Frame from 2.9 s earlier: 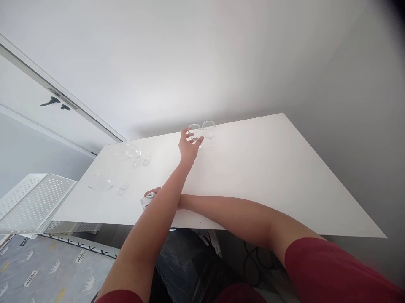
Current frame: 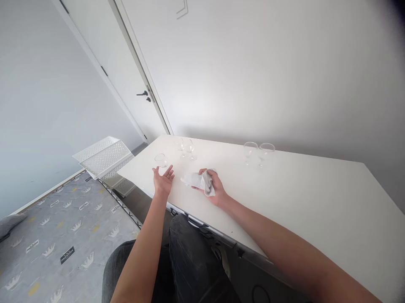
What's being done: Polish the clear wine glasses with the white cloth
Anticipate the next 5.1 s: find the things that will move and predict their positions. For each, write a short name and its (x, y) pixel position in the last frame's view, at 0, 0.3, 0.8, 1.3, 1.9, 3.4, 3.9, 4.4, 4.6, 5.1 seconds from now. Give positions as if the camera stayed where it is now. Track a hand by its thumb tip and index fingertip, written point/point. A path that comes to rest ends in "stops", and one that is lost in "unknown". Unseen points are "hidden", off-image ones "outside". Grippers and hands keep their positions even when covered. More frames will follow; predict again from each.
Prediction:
white cloth: (202, 182) (204, 180) (200, 177) (199, 182) (204, 180) (208, 179) (221, 172) (216, 172) (218, 173) (226, 168)
clear wine glass: (162, 162) (168, 163) (188, 175) (195, 179) (197, 177) (201, 177) (206, 173) (210, 177) (211, 177) (211, 173)
left hand: (153, 165)/(160, 164) (162, 161)/(169, 160) (189, 171)/(188, 167) (189, 172)/(197, 170) (194, 176)/(194, 168) (198, 177)/(199, 169) (195, 178)/(199, 180) (200, 190)/(207, 187) (201, 189)/(208, 186) (198, 186)/(206, 179)
right hand: (207, 170)/(202, 174) (209, 168)/(204, 169) (204, 180)/(201, 167) (200, 184)/(199, 166) (207, 181)/(206, 165) (208, 183)/(206, 169) (221, 167)/(224, 163) (215, 174)/(221, 170) (217, 169)/(223, 170) (230, 163)/(229, 165)

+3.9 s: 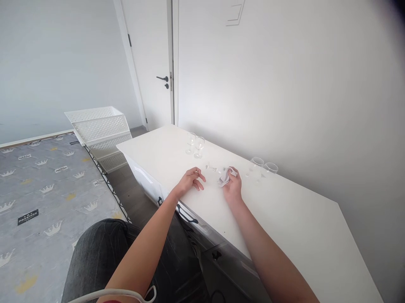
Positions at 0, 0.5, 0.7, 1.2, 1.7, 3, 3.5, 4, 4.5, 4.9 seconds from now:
white cloth: (226, 176) (223, 175) (224, 175) (230, 174) (225, 169) (216, 179) (213, 179) (217, 180) (210, 183) (207, 184)
clear wine glass: (211, 173) (215, 177) (216, 178) (216, 174) (205, 161) (210, 180) (210, 179) (211, 174) stops
left hand: (201, 174)/(203, 177) (206, 186)/(211, 185) (206, 186)/(211, 184) (202, 182)/(210, 178) (200, 178)/(206, 172) (206, 188)/(203, 191) (208, 187)/(203, 192) (207, 184)/(207, 187) (207, 186)/(203, 190) (207, 186)/(210, 183)
right hand: (227, 171)/(230, 169) (221, 175)/(227, 174) (224, 172)/(229, 174) (235, 170)/(234, 171) (233, 168)/(228, 167) (212, 178)/(219, 168) (216, 181)/(214, 170) (212, 176)/(215, 171) (205, 179)/(208, 180) (203, 180)/(207, 173)

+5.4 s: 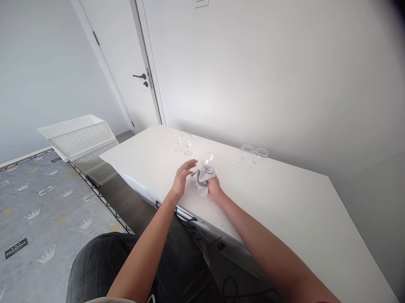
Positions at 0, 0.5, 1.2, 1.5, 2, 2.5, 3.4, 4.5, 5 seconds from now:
white cloth: (203, 180) (193, 188) (196, 182) (193, 183) (195, 184) (198, 187) (192, 187) (244, 194) (243, 192)
clear wine glass: (208, 162) (191, 170) (170, 187) (170, 191) (169, 190) (169, 185) (190, 167) (256, 166) (256, 165)
left hand: (192, 168)/(197, 161) (202, 173)/(193, 165) (179, 192)/(169, 183) (181, 194)/(175, 183) (179, 193)/(173, 185) (179, 194)/(170, 183) (174, 181)/(171, 173) (174, 184)/(177, 183) (174, 184)/(177, 183)
right hand: (199, 173)/(199, 175) (194, 188)/(195, 189) (196, 179)/(192, 171) (191, 179)/(186, 176) (190, 181)/(192, 182) (197, 189)/(190, 182) (195, 189)/(186, 178) (243, 187)/(247, 177) (243, 187)/(247, 177)

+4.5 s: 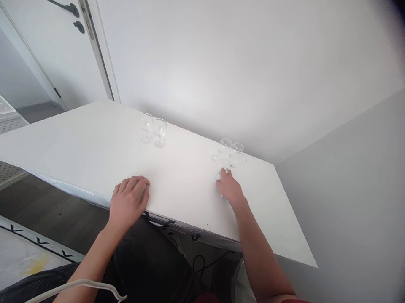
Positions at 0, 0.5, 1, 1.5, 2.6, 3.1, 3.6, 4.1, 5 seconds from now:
white cloth: (221, 187) (220, 185) (220, 185) hidden (149, 175) (147, 187) (141, 187) (133, 212) (135, 205)
clear wine glass: (160, 131) (160, 131) (160, 131) (160, 131) (149, 148) (99, 183) (108, 191) (77, 194) (63, 195)
left hand: (146, 188)/(149, 186) (145, 188)/(149, 186) (145, 188)/(148, 186) (145, 188)/(149, 186) (141, 186)/(138, 177) (125, 185)/(114, 179) (136, 193)/(125, 188) (114, 196)/(106, 191) (101, 192)/(94, 192)
right hand: (220, 181)/(223, 170) (221, 181)/(223, 169) (221, 179)/(222, 169) (199, 198)/(196, 179) (155, 180)/(144, 164) (153, 176)/(140, 169) (141, 193)/(138, 170) (148, 177)/(145, 197) (146, 186)/(148, 185)

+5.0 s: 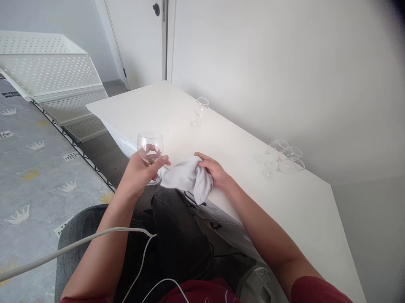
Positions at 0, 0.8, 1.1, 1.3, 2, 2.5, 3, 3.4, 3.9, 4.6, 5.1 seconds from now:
white cloth: (188, 177) (190, 169) (187, 178) (190, 171) (195, 159) (194, 153) (193, 157) (195, 158) (199, 150) (201, 149) (196, 155)
clear wine glass: (151, 151) (166, 155) (169, 156) (169, 157) (180, 154) (181, 158) (185, 161) (190, 161) (191, 159) (194, 154) (191, 158)
left hand: (170, 157)/(161, 157) (181, 162)/(173, 159) (182, 162)/(173, 160) (184, 164)/(173, 158) (181, 163)/(178, 162) (180, 167)/(174, 155) (185, 172)/(180, 159) (188, 171)/(184, 159) (190, 170)/(181, 161) (179, 164)/(183, 160) (178, 164)/(182, 161)
right hand: (197, 164)/(198, 164) (208, 167)/(200, 158) (193, 168)/(186, 162) (198, 160)/(194, 155) (211, 145)/(205, 142) (195, 163)/(197, 145) (194, 167)/(200, 137) (197, 165)/(199, 137) (197, 160)/(198, 142) (204, 154)/(206, 134) (203, 158)/(198, 137)

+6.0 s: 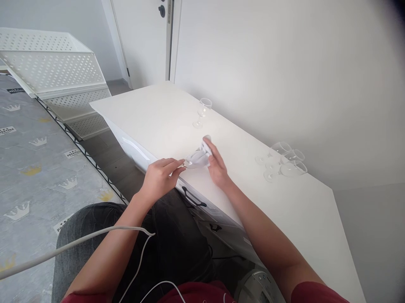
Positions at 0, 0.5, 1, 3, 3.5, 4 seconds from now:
white cloth: (201, 154) (208, 147) (205, 154) hidden (213, 173) (213, 174)
clear wine glass: (197, 159) (195, 156) (192, 154) (203, 164) (206, 165) (207, 163)
left hand: (182, 167)/(186, 163) (181, 164)/(183, 160) (181, 162)/(180, 156) (200, 175)/(199, 180) stops
right hand: (208, 156)/(203, 139) (212, 151)/(212, 140) (213, 153)/(208, 150) unknown

